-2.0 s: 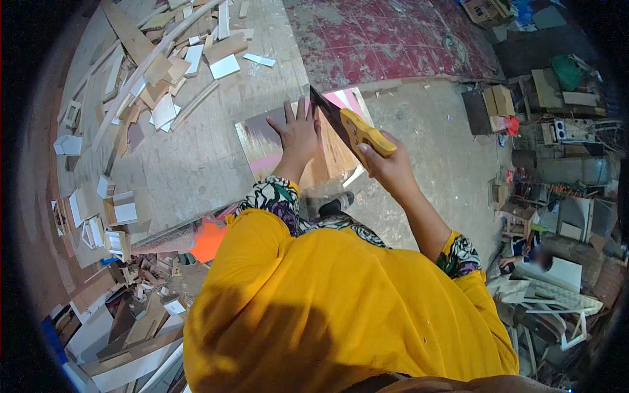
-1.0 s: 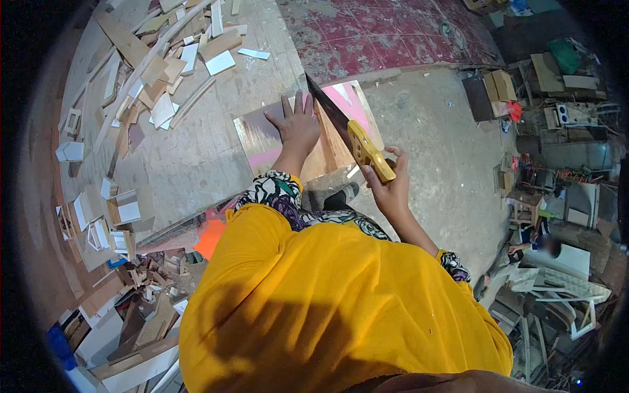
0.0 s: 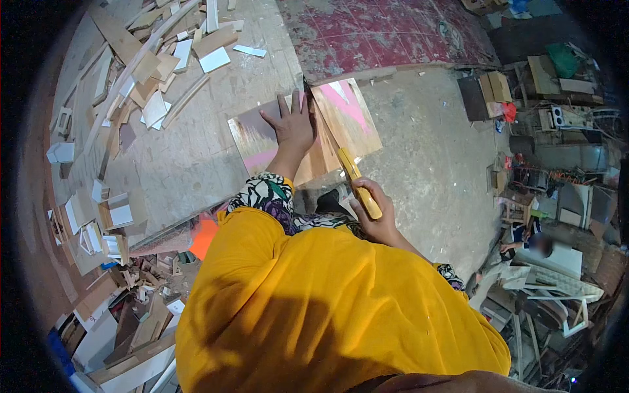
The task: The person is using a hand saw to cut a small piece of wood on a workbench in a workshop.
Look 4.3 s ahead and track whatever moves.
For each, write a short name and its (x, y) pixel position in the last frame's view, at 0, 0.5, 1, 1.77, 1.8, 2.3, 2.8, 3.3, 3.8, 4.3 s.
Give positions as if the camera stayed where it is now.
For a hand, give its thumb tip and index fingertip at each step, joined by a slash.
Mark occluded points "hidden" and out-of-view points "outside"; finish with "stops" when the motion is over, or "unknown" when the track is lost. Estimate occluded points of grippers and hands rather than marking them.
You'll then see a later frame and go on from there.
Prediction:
hand saw with yellow handle: (342, 153) (334, 161) (347, 152) (329, 158) (329, 158) (332, 163) (338, 166) (351, 147) (349, 152) (346, 131)
right hand: (355, 201)/(359, 182) (342, 215)/(345, 197) (357, 201)/(361, 185) (334, 213)/(338, 197) (335, 212)/(338, 196) (339, 218)/(343, 201) (345, 218)/(348, 205) (358, 198)/(363, 182) (354, 201)/(360, 184) (355, 176)/(359, 158)

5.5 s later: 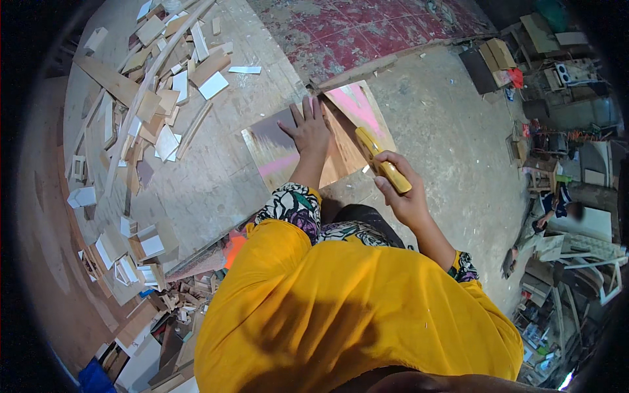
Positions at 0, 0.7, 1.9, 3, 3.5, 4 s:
hand saw with yellow handle: (362, 137) (342, 97) (345, 140) (345, 106) (426, 93) (425, 141)
plywood piece with pink paint marks: (317, 137) (317, 137) (317, 137) (317, 137) (317, 137) (308, 116)
left hand: (321, 119)/(312, 98) (309, 105)/(299, 88) (306, 108)/(296, 88) (307, 102)/(295, 83) (311, 105)/(294, 83) (341, 155)/(320, 114)
right hand: (377, 180)/(379, 161) (353, 125)/(352, 109) (363, 187)/(363, 168) (363, 144)/(362, 125) (446, 146)/(448, 123) (436, 184)/(440, 166)

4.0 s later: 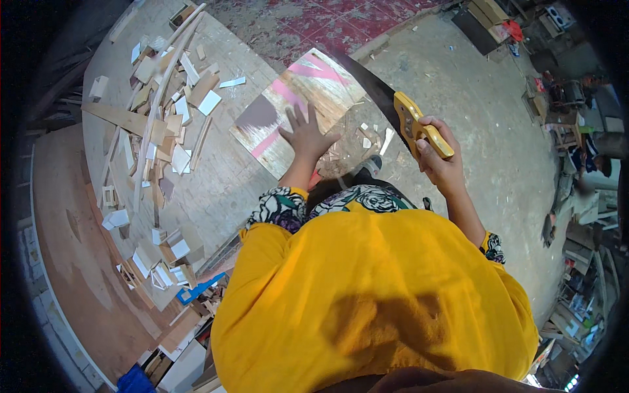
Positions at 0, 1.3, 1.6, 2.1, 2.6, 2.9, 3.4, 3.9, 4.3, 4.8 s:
hand saw with yellow handle: (395, 102) (431, 105) (414, 111) (401, 110) (416, 98) (401, 110) (405, 124) (410, 118) (367, 133) (356, 147)
plywood piece with pink paint marks: (297, 110) (285, 120) (286, 118) (286, 107) (287, 134) (290, 135) (292, 135) (278, 116) (291, 115) (294, 117)
left hand: (338, 139)/(309, 105) (259, 86)/(250, 81) (258, 89)/(248, 85) (253, 80)/(246, 76) (311, 146)/(309, 145) (320, 161)/(318, 158) (278, 137)/(252, 109) (249, 131)/(248, 132) (296, 139)/(303, 137) (268, 100)/(261, 90)
right hand: (419, 142)/(420, 123) (450, 157)/(456, 134) (435, 160)/(440, 138) (427, 161)/(430, 139) (433, 148)/(439, 124) (420, 161)/(423, 137) (423, 175)/(427, 150) (425, 168)/(430, 144) (393, 179)/(393, 157) (384, 192)/(380, 171)

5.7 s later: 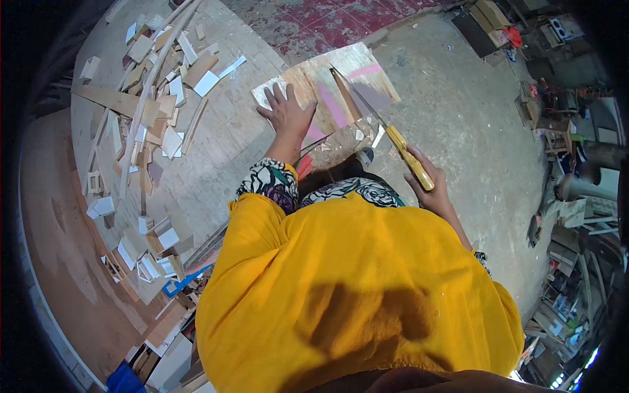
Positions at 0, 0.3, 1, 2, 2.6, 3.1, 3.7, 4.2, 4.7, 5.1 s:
hand saw with yellow handle: (385, 129) (385, 125) (355, 104) (355, 111) (353, 112) (357, 112) (354, 116) (351, 112) (345, 101) (340, 93)
right hand: (407, 177)/(410, 150) (406, 176)/(412, 148) (383, 142)/(386, 121) (382, 152)/(386, 127) (382, 154)/(384, 129) (384, 156)/(387, 133) (383, 158)/(384, 134) (379, 154)/(381, 129) (373, 139)/(375, 112) (370, 130)/(367, 105)

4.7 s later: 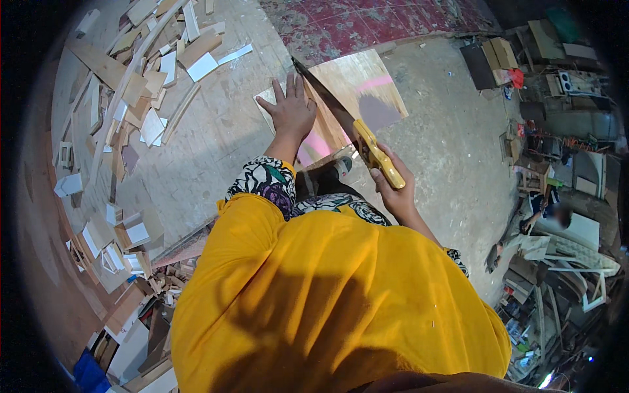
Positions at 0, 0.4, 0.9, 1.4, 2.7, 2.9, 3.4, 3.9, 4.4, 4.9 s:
hand saw with yellow handle: (352, 125) (352, 118) (354, 124) (352, 125) (341, 119) (350, 125) (337, 104) (340, 108) (329, 96) (353, 125)
right hand: (371, 170)/(379, 143) (374, 165)/(377, 138) (375, 172)/(377, 148) (371, 174)/(376, 151) (358, 164)/(362, 137) (369, 169)/(373, 144) (350, 138)/(352, 114) (352, 143)/(356, 117) (338, 123)/(339, 100) (371, 167)/(372, 138)

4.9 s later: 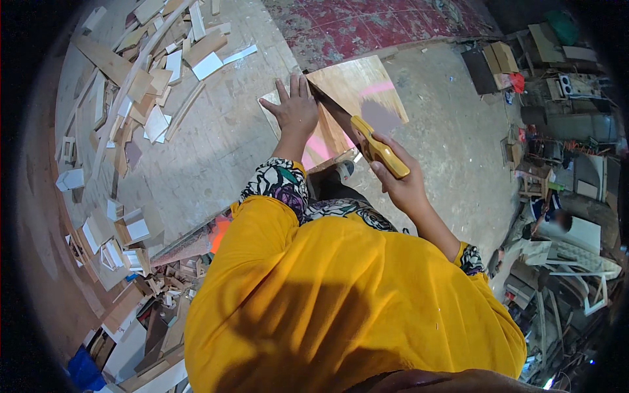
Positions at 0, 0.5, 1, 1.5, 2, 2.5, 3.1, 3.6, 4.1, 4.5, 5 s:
hand saw with yellow handle: (356, 125) (341, 105) (339, 105) (353, 118) (335, 101) (333, 110) (335, 111) (332, 105) (336, 119) (340, 120) (347, 120)
left hand: (310, 97)/(300, 76) (302, 86)/(295, 66) unknown
right hand: (374, 166)/(375, 138) (350, 132)/(352, 110) (349, 136)/(351, 113) (369, 156)/(370, 129) (342, 129)/(345, 106) (342, 141)/(344, 116) (346, 151)/(349, 121) (343, 139)/(345, 113) (346, 156)/(349, 130) (351, 155)/(353, 129) (360, 151)/(361, 125)

